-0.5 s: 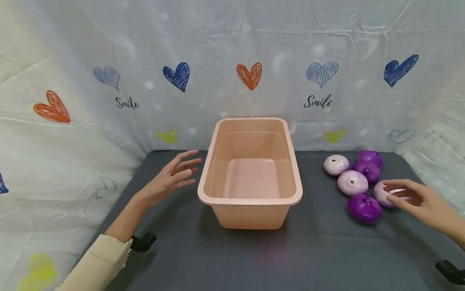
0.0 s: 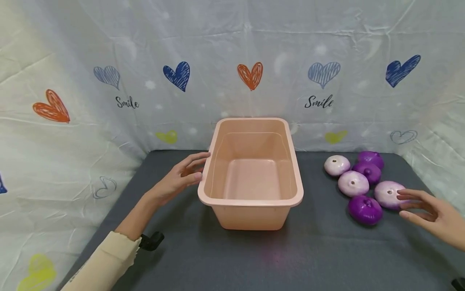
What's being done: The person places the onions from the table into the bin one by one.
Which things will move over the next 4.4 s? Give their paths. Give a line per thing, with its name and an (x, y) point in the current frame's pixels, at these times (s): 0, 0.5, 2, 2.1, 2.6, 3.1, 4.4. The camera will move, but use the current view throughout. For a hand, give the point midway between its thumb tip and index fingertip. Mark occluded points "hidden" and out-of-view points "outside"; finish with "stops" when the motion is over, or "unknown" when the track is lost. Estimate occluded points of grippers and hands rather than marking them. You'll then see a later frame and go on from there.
pale purple-white onion: (390, 195) (390, 195) (392, 194) (395, 192) (392, 175) (358, 162) (282, 144)
right hand: (379, 199) (386, 193) (369, 189) (371, 187) (369, 171) (340, 159) (265, 142)

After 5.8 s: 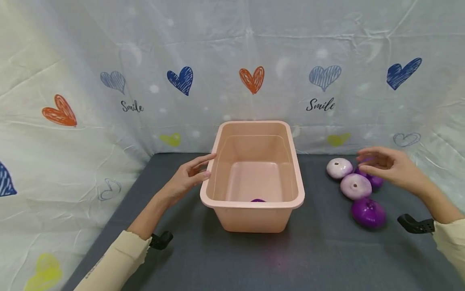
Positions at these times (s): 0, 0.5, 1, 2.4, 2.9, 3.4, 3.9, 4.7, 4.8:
dark purple onion: (368, 213) (368, 213) (368, 213) (371, 208) (375, 185) (351, 165) (326, 139) (289, 126) (286, 127)
right hand: (341, 162) (362, 177) (359, 195) (348, 203) (355, 182) (333, 163) (309, 137) (272, 125) (269, 125)

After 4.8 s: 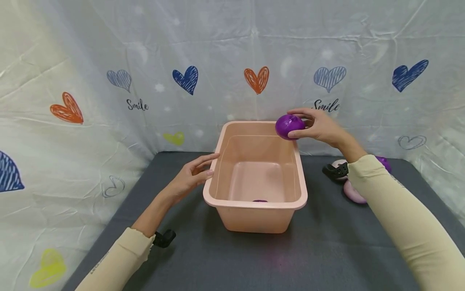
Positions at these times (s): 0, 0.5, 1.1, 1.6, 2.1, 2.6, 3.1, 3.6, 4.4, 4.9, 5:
dark purple onion: (290, 127) (239, 197) stops
pale purple-white onion: (354, 192) (354, 192) (354, 192) (354, 192) (354, 192) (354, 192) (354, 192) (359, 189) (358, 188) (359, 177) (359, 173)
right hand: (273, 125) (273, 127) (303, 139) (325, 150) (344, 159) (355, 174) (346, 183) (341, 185) (340, 185) (344, 174) (344, 170)

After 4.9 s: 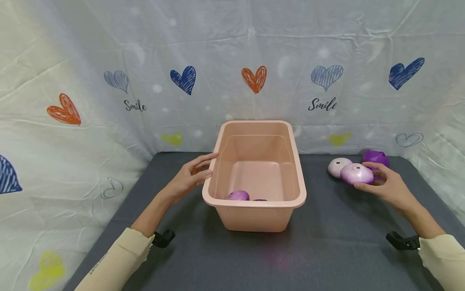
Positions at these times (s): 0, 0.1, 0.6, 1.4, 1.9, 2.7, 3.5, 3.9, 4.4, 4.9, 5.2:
pale purple-white onion: (357, 175) (357, 171) (346, 158) (324, 140) (304, 133) (280, 132) (253, 184) stops
right hand: (342, 172) (342, 169) (331, 156) (311, 140) (290, 133) (268, 132) (305, 142) (330, 148) (354, 157) (361, 167) (359, 169)

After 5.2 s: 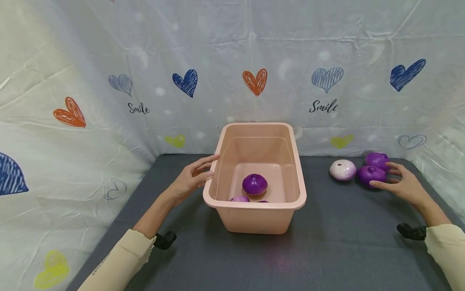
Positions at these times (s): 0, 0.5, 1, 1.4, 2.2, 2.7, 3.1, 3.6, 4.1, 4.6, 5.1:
dark purple onion: (371, 176) (371, 175) (370, 176) (372, 173) (359, 159) (342, 153) (329, 146) (311, 139) (294, 135) (279, 136) (261, 188)
right hand: (361, 171) (354, 171) (352, 172) (356, 170) (345, 156) (328, 151) (317, 144) (301, 137) (285, 134) (271, 135) (283, 140)

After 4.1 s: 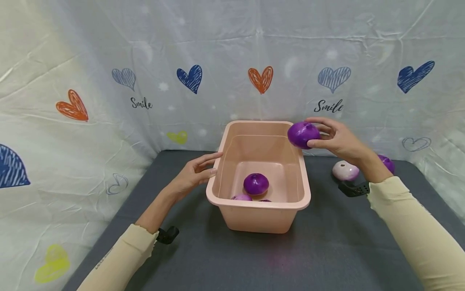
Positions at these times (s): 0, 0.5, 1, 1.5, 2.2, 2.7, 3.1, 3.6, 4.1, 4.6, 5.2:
dark purple onion: (303, 135) (287, 135) (268, 188) stops
pale purple-white onion: (345, 171) (345, 171) (345, 171) (345, 171) (345, 171) (345, 171) (345, 171) (346, 170) (349, 172) (358, 176) (359, 178)
right hand: (290, 133) (276, 134) (287, 139) (309, 144) (342, 159) (339, 162) (334, 165) (326, 165) (329, 168) (338, 171) (340, 174)

